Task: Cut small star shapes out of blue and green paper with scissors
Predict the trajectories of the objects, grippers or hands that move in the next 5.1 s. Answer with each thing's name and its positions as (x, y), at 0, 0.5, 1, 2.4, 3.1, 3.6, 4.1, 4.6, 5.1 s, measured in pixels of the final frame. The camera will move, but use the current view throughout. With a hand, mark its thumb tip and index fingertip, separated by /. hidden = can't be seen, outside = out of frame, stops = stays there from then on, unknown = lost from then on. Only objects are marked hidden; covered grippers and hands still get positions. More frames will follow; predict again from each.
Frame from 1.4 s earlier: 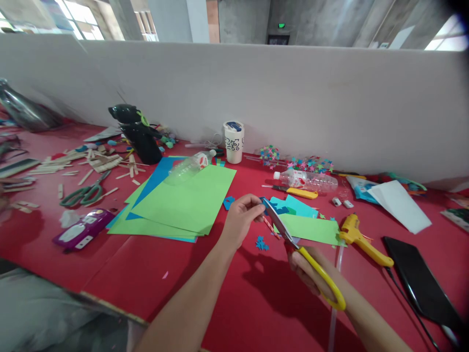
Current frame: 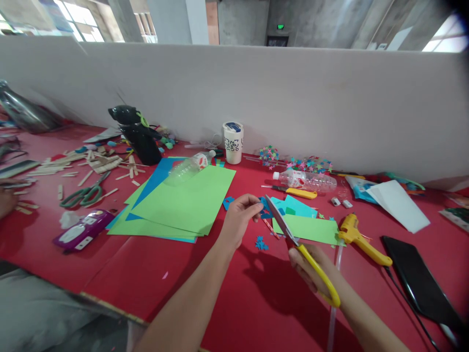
yellow-handled scissors: (300, 247) (309, 233) (318, 227) (326, 228) (311, 242) (307, 243) (305, 244) (305, 242) (317, 237)
small blue paper piece: (265, 208) (255, 206) (251, 220) (244, 213) stops
long light green paper strip: (309, 229) (309, 229) (309, 229) (307, 223) (282, 188) (291, 187) (296, 193) (288, 206) (297, 213)
left hand: (262, 205)/(261, 208) (251, 200)/(247, 202) (245, 212)/(246, 214) (286, 230)/(287, 216) (261, 203)/(258, 199) (267, 204)/(264, 198) (271, 207)/(268, 201) (278, 214)/(276, 207) (289, 231)/(287, 222)
right hand: (288, 247)/(297, 266) (295, 236)/(300, 249) (304, 230)/(308, 241) (315, 226)/(316, 240) (298, 244)/(308, 256) (297, 252)/(308, 263) (294, 248)/(303, 264) (293, 243)/(303, 263) (301, 239)/(313, 254)

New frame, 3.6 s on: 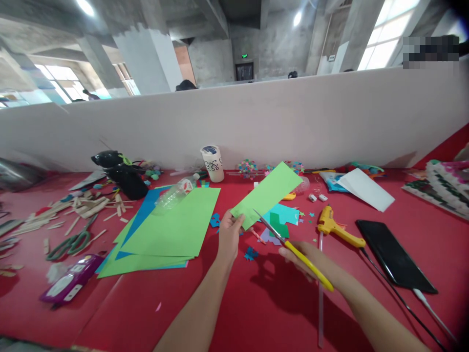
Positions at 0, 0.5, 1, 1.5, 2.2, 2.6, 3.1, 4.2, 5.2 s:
yellow-handled scissors: (287, 243) (285, 244) (285, 242) (292, 235) (297, 236) (287, 251) stops
long light green paper strip: (267, 195) (273, 199) (269, 212) (280, 217) stops
small light green paper rectangle: hidden hidden hidden (266, 236) (264, 235) (242, 224) (244, 227) (243, 222) (242, 222)
left hand: (244, 214)/(243, 210) (249, 216)/(247, 212) (256, 222)/(256, 216) (267, 235)/(266, 227) (269, 233)/(270, 229) (250, 220)/(248, 218) (251, 227)/(250, 221) (251, 221)/(250, 221) (249, 219)/(248, 220)
right hand: (279, 254)/(291, 262) (275, 250)/(287, 264) (274, 246)/(286, 263) (278, 241)/(291, 252) (287, 239)/(291, 252) (276, 263)/(289, 267) (274, 259)/(287, 271) stops

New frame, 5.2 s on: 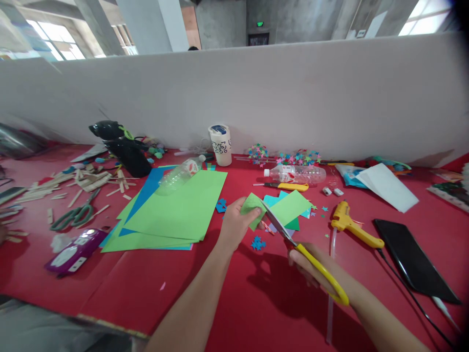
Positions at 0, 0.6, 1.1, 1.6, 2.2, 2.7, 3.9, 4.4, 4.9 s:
small light green paper rectangle: (254, 210) (253, 210) (252, 210) (252, 212) (251, 213) (251, 212) (257, 214) (262, 214) (262, 214)
left hand: (262, 209)/(261, 209) (262, 209)/(260, 209) (262, 209)/(261, 209) (261, 209)/(260, 210) (259, 212)/(258, 211) (260, 211)/(259, 211) (261, 208)/(263, 206) (264, 208)/(266, 205) (265, 207)/(267, 202)

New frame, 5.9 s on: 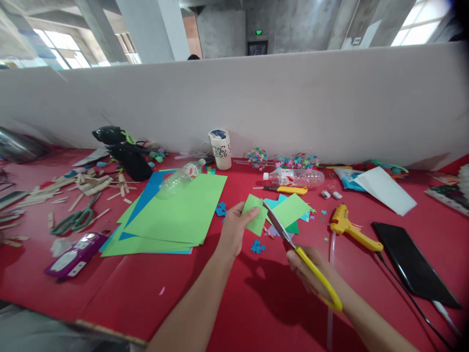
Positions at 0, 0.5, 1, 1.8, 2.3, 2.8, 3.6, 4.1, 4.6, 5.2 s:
small light green paper rectangle: (254, 214) (254, 208) (253, 210) (263, 215) (258, 211) (250, 200) stops
left hand: (259, 209)/(259, 207) (260, 212)/(260, 209) (261, 209)/(263, 208) (267, 215)/(268, 212) (265, 211)/(269, 213) (257, 209)/(257, 211) (253, 206)/(250, 216) (253, 206)/(252, 217) (253, 206)/(253, 217) (253, 207)/(253, 210)
right hand: (285, 251)/(296, 269) (285, 251)/(295, 266) (284, 253)/(290, 271) (286, 254)/(285, 271) (290, 253)/(292, 271) (285, 254)/(294, 272) (282, 256)/(293, 274) (283, 255)/(296, 272) stops

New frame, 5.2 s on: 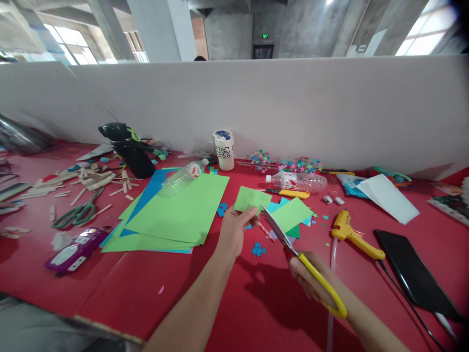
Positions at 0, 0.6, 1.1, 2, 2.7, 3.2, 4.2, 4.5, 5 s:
left hand: (257, 209)/(257, 212) (259, 211)/(257, 223) (259, 212)/(259, 223) (261, 214)/(259, 214) (262, 214)/(261, 214) (264, 215)/(261, 218) (262, 214)/(260, 214) (261, 212)/(261, 209) (259, 210)/(261, 216)
right hand: (293, 258)/(297, 275) (291, 258)/(299, 275) (291, 256)/(299, 275) (295, 261)/(303, 277) (288, 257)/(295, 277) (283, 257)/(292, 279) (282, 260)/(297, 275) (283, 255)/(296, 271) (277, 260)/(295, 271)

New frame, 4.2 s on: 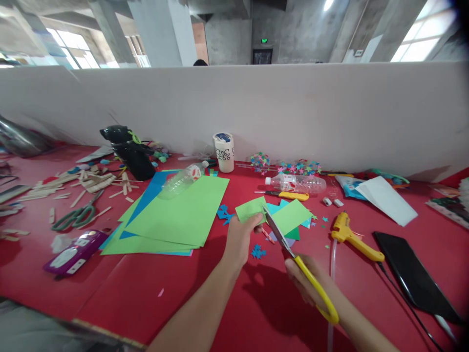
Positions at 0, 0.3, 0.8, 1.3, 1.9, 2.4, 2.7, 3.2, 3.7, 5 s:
small light green paper rectangle: (251, 210) (257, 208) (253, 203) (253, 201) (251, 201) (253, 201) (253, 203) (254, 202) (257, 204) (260, 202)

